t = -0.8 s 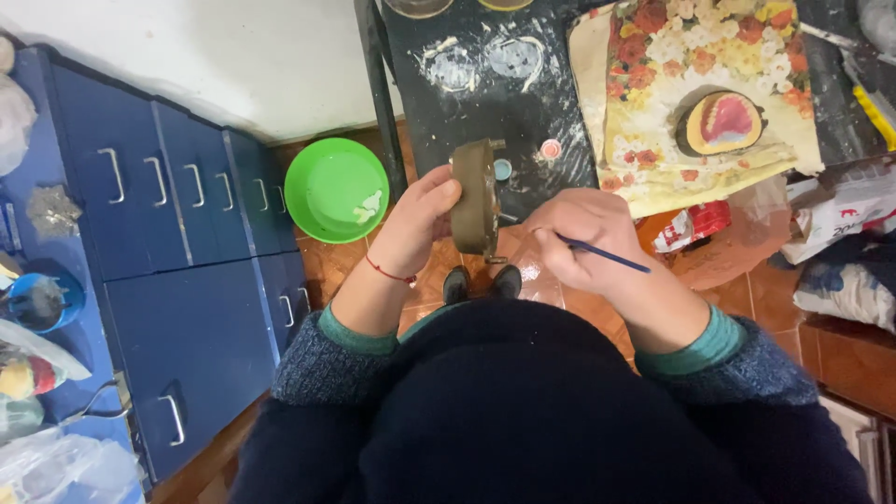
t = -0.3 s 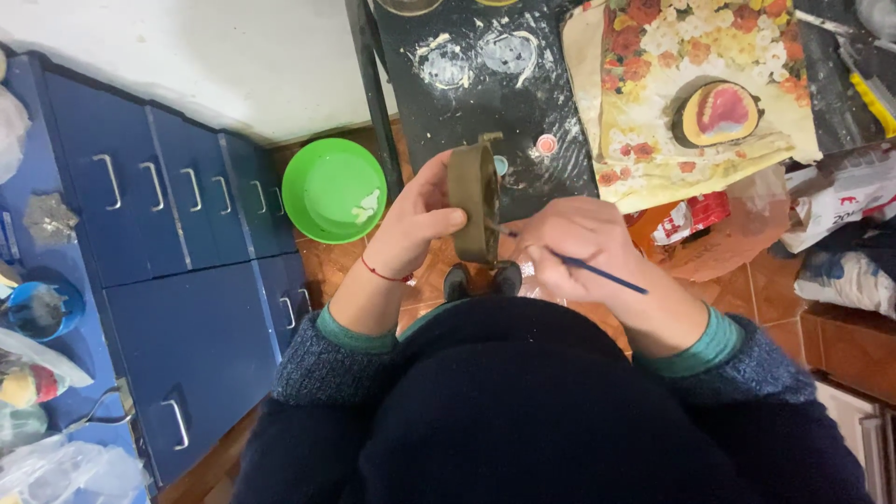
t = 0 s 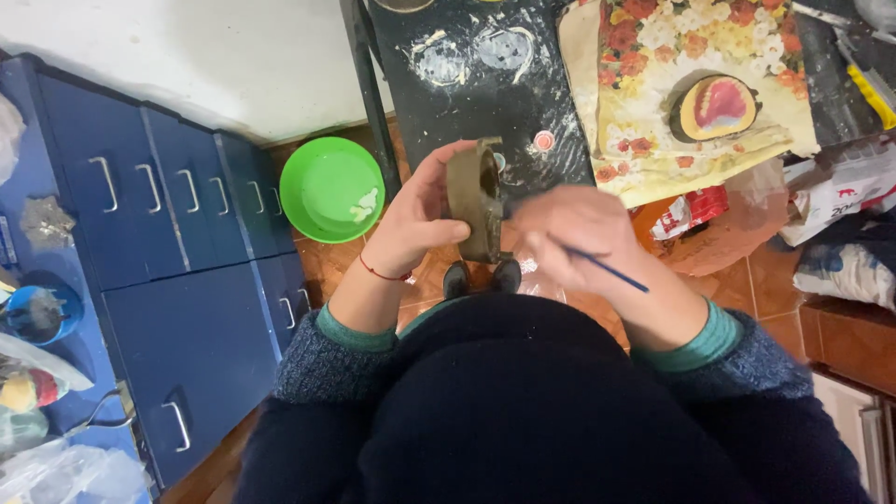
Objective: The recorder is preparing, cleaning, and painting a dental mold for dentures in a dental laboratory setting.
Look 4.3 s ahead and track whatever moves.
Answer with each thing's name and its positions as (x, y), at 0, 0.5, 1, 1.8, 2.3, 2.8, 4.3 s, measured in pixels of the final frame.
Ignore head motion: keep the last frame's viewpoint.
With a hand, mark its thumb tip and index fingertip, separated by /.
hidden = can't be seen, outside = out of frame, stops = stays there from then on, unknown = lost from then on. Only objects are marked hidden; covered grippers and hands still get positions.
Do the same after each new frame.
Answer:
brass flask ring: (475, 202) (473, 198) (476, 205) (503, 207) (677, 123) (676, 101) outside
thin blue paintbrush: (577, 252) (585, 256) (567, 259) (613, 309) (775, 343) (873, 408) outside
flask base with pink upper denture mold: (715, 108) (715, 108) (715, 108) (715, 108) (715, 108) (722, 105) outside
left hand: (465, 231)/(472, 147) (472, 243)/(471, 144) (477, 256)/(476, 158) (509, 266)/(520, 177) (697, 173)/(759, 92) (745, 135)/(761, 68) outside
right hand: (525, 232)/(526, 234) (539, 231)/(540, 238) (526, 242)/(525, 241) (591, 280)/(584, 281) (764, 324)/(760, 316) (864, 388)/(854, 381) outside

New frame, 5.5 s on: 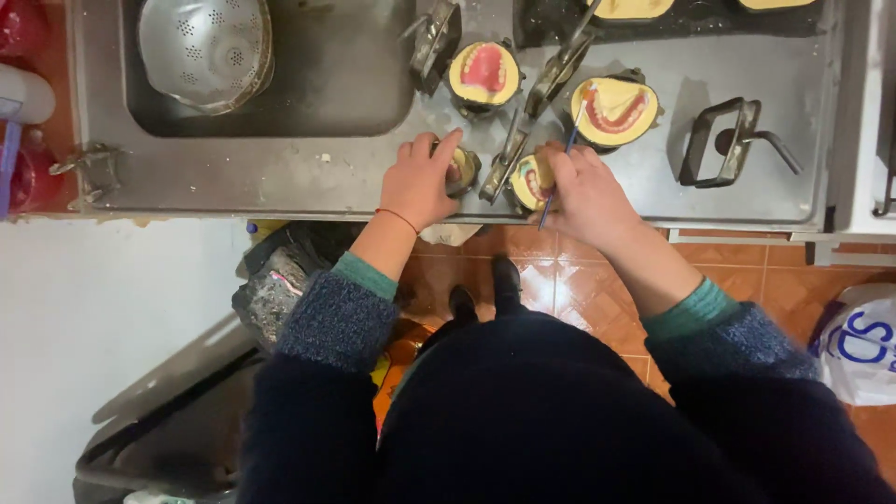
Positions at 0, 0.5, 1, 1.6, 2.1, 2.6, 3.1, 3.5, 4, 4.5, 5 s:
brass flask ring: (454, 169) (434, 170) (434, 170) (434, 170) (434, 170) (434, 170) hidden hidden hidden hidden hidden
thin blue paintbrush: (563, 165) (602, 187) (598, 233) (554, 211) (547, 229) (532, 354) outside outside outside outside outside
flask base with pink upper denture mold: (452, 171) (434, 167) (434, 167) (434, 167) (434, 167) (434, 167) hidden hidden hidden hidden hidden
flask base with blue-marked lower denture mold: (533, 182) (567, 215) (449, 281) (411, 301) (403, 333) outside outside outside outside outside outside
brass flask ring: hidden (542, 180) (542, 180) (542, 180) (537, 182) (510, 275) outside outside outside outside outside
left hand: (447, 201)/(457, 133) (482, 238)/(464, 176) (435, 298)/(458, 247) (343, 298)/(438, 260) (334, 343)/(425, 286) outside/(332, 497) outside outside outside outside outside
right hand: (535, 222)/(542, 150) (557, 247)/(577, 180) (586, 222)/(574, 202) (559, 211)/(554, 204) (555, 218)/(549, 211) (527, 298)/(528, 285) outside outside outside outside outside

